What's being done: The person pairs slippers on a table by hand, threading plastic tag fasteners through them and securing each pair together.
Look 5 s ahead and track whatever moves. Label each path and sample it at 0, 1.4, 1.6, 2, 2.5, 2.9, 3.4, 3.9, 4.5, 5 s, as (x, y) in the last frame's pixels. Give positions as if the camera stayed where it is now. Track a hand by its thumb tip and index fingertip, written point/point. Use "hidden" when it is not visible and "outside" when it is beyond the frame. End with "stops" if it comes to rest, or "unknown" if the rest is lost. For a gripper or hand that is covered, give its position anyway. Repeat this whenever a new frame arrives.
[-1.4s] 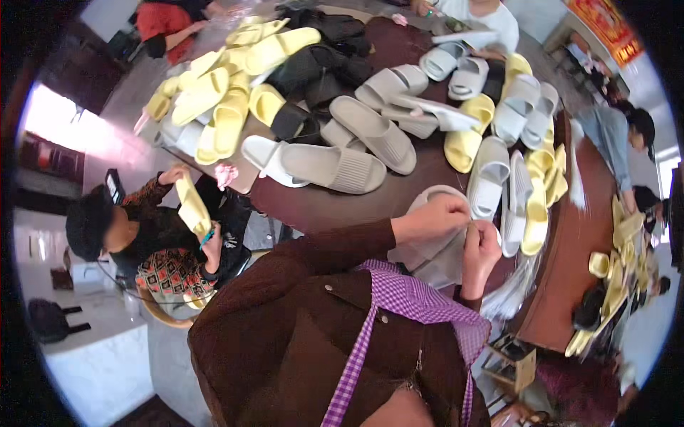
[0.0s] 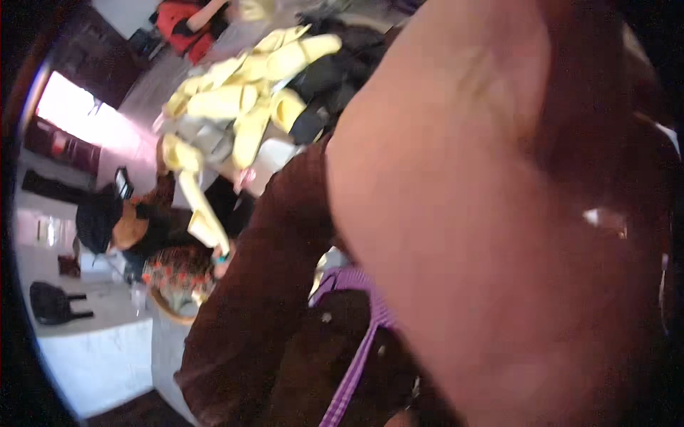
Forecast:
pair of gray slippers: hidden (406, 219) (398, 220) (487, 256) (579, 295) (593, 276) stops
gray ribbed slipper: (392, 191) (392, 191) (392, 191) (392, 191) (392, 191) (392, 191) (392, 191) (395, 186) (448, 231) (456, 253)
gray ribbed slipper: (426, 167) (426, 167) (426, 167) (426, 167) (426, 167) (426, 167) (426, 167) (394, 144) (417, 203) (444, 219)
right hand: (578, 350)/(537, 362) (421, 237)/(426, 245) (425, 228)/(428, 238) (436, 231)/(435, 238) (601, 286)/(598, 283) (486, 259)/(483, 255) (427, 262)/(425, 258) (427, 267)/(425, 263) (440, 258)/(438, 257) (435, 252)/(435, 254)

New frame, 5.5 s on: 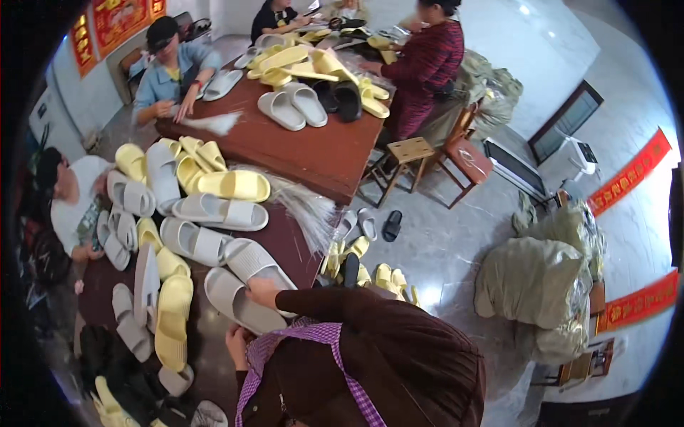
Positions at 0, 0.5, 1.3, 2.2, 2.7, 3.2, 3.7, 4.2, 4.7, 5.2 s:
gray ribbed slipper: (262, 273) (282, 151) (287, 123) stops
gray ribbed slipper: (242, 301) (260, 190) hidden (304, 106) stops
yellow slipper: (171, 339) (171, 339) (169, 331) (186, 318) (226, 264) (211, 295) (218, 317) (235, 319) stops
yellow slipper: (175, 301) (175, 301) (180, 291) (220, 293) (231, 312) (247, 253) (274, 247) (254, 288) stops
left hand: (242, 329)/(242, 325) (233, 337)/(232, 334) (181, 363)/(179, 356) (179, 336)/(179, 329) (192, 292)/(183, 282) (202, 317)/(205, 312) (181, 319)/(181, 312) (202, 325)/(192, 321) (221, 338)/(217, 334) (239, 338)/(235, 337)
right hand: (245, 292)/(253, 291) (271, 167)/(278, 168) (271, 317)/(266, 315) (236, 270)/(230, 263) (227, 239)/(224, 234) (264, 235)/(258, 237) (275, 205)/(274, 206) (268, 244)/(267, 237) (326, 244)/(326, 242) (271, 289)/(268, 283)

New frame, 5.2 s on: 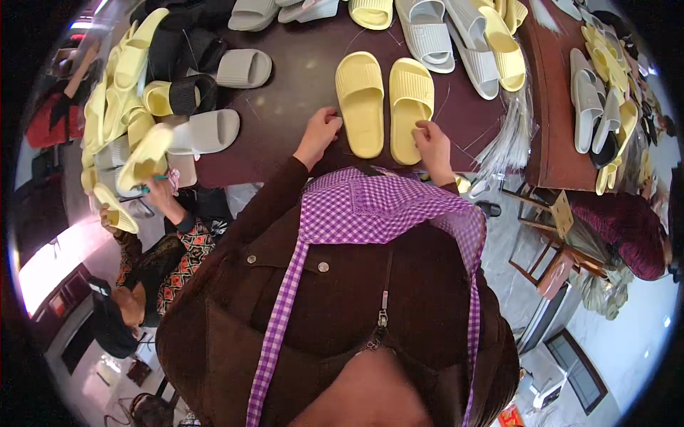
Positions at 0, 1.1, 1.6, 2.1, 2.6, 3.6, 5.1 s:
thin plastic tag fastener: hidden (464, 138) (424, 127) (395, 138) (391, 148) (395, 174) (427, 78)
left hand: (340, 118)/(335, 111) (361, 127)/(362, 122) (408, 128)/(410, 127) (400, 110)/(406, 116) (397, 116)/(400, 124) (386, 154)/(392, 159) (395, 125)/(400, 118)
right hand: (417, 130)/(420, 124) (465, 146)/(463, 139) (443, 135)/(437, 131) (400, 144)/(396, 146) (393, 156)/(388, 158) (410, 186)/(408, 186) (439, 62)/(435, 63)

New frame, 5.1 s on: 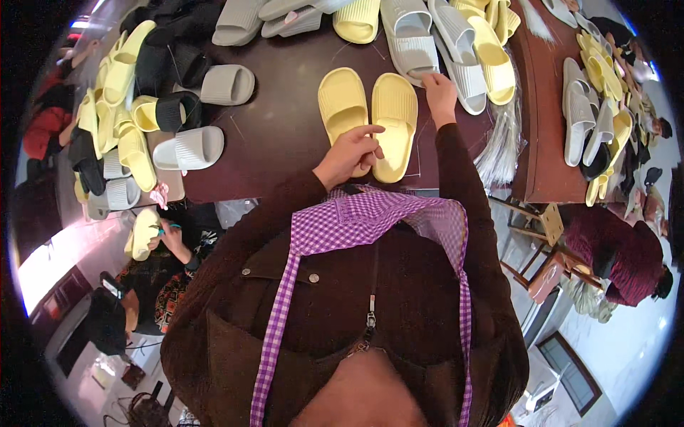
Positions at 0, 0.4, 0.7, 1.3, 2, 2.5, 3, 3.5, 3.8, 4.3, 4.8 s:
yellow slipper: (343, 114) (343, 114) (343, 114) (343, 114) (347, 115) (350, 116) (348, 115) (351, 127) (357, 129) (359, 129) (347, 121)
yellow slipper: (393, 126) (393, 126) (393, 126) (389, 139) (383, 133) (386, 133) (384, 129) (391, 133) stops
thin plastic tag fastener: (411, 94) (404, 95) (404, 99) (396, 97) (338, 80) (339, 76) (359, 76) (386, 78) (398, 91) (399, 96) (380, 72)
left hand: (376, 144)/(382, 136) (354, 124)/(363, 122) (353, 145)/(361, 147) (355, 109)/(358, 113) (357, 109)/(360, 116) (359, 109)/(360, 118) (350, 92)/(354, 85) (378, 89)/(384, 88) (387, 97)/(394, 97) (391, 100)/(398, 98) (370, 78)/(379, 78)
right hand: (425, 76)/(422, 77) (423, 80)/(419, 83) (419, 85)/(416, 86) (406, 89)/(405, 93) (334, 75)/(337, 73) (340, 70)/(340, 75) (374, 71)/(366, 70) (408, 86)/(396, 78) (407, 101)/(406, 97) (408, 105)/(407, 106) (407, 104)/(409, 85)

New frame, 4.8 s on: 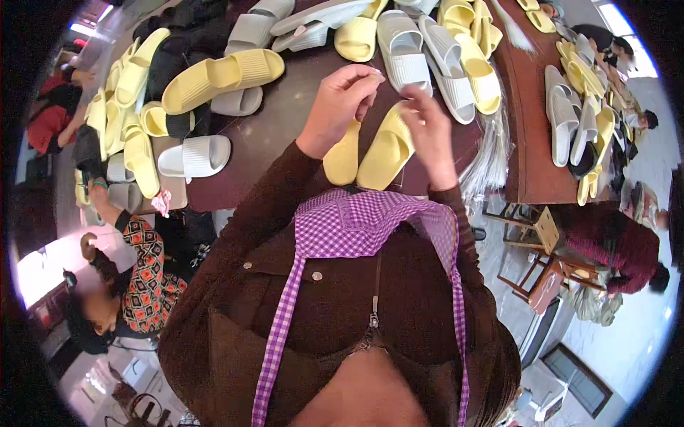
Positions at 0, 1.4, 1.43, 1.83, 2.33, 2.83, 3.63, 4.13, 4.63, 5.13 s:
yellow slipper: (342, 144) (342, 144) (342, 144) (342, 144) (342, 144) (342, 144) (356, 133) stops
thin plastic tag fastener: hidden hidden hidden hidden hidden (473, 142) (412, 172) (409, 172) (366, 195) (387, 159)
left hand: (373, 80)/(381, 82) (356, 143)/(360, 119) (356, 144)/(360, 120) (346, 154)/(349, 132) (351, 151)/(356, 132) (348, 153)/(353, 136) (370, 146)/(377, 136) (388, 174)/(390, 168) (351, 198)/(350, 194) (379, 172)/(374, 171)
right hand: (405, 107)/(406, 90) (470, 165)/(467, 166) (468, 161)/(466, 163) (460, 154)/(460, 162) (467, 145)/(468, 153) (470, 146)/(469, 150) (419, 172)/(418, 177) (423, 178)/(426, 175) (384, 199)/(384, 192) (394, 162)/(397, 156)

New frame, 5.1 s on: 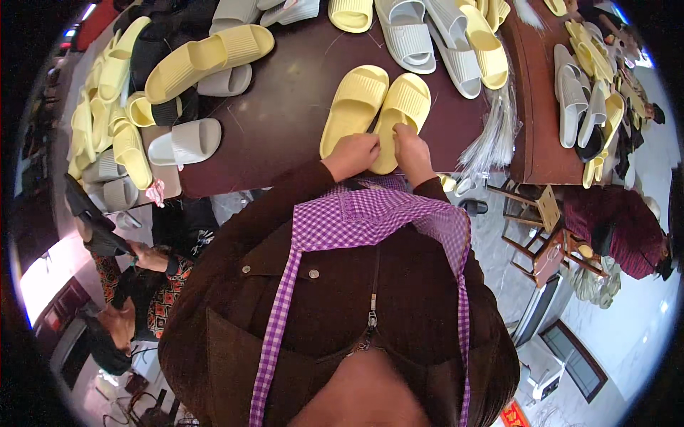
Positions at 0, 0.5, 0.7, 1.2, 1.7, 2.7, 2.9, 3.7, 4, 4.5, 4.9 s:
yellow slipper: (353, 113) (353, 113) (353, 113) (353, 113) (355, 111) (353, 108) (353, 107) (350, 99) (350, 107) (337, 105) (343, 103)
yellow slipper: (401, 120) (401, 120) (401, 120) (401, 120) (390, 128) (389, 124) (387, 123) (382, 121) (379, 119) (372, 111) (373, 116)
thin plastic tag fastener: (387, 136) (423, 97) (421, 93) (424, 98) (406, 82) (388, 75) (387, 71) (377, 65) (375, 61) stops
left hand: (378, 150)/(373, 148) (386, 136)/(381, 136) (389, 135)/(383, 136) (396, 156)/(393, 156) (364, 124)/(364, 118) (356, 134)/(353, 130) (362, 117)/(363, 111) (363, 106)/(364, 96) (369, 68)/(371, 63) (359, 66)/(361, 65) (359, 60)/(366, 60)
right hand: (394, 138)/(397, 132) (431, 95)/(435, 99) (427, 88)/(431, 93) (429, 96)/(431, 98) (413, 81)/(415, 79) (394, 75)/(394, 73) (390, 72)/(392, 71) (384, 60)/(381, 61) (380, 60)/(376, 60) (384, 60)/(378, 56) (382, 67)/(377, 62)

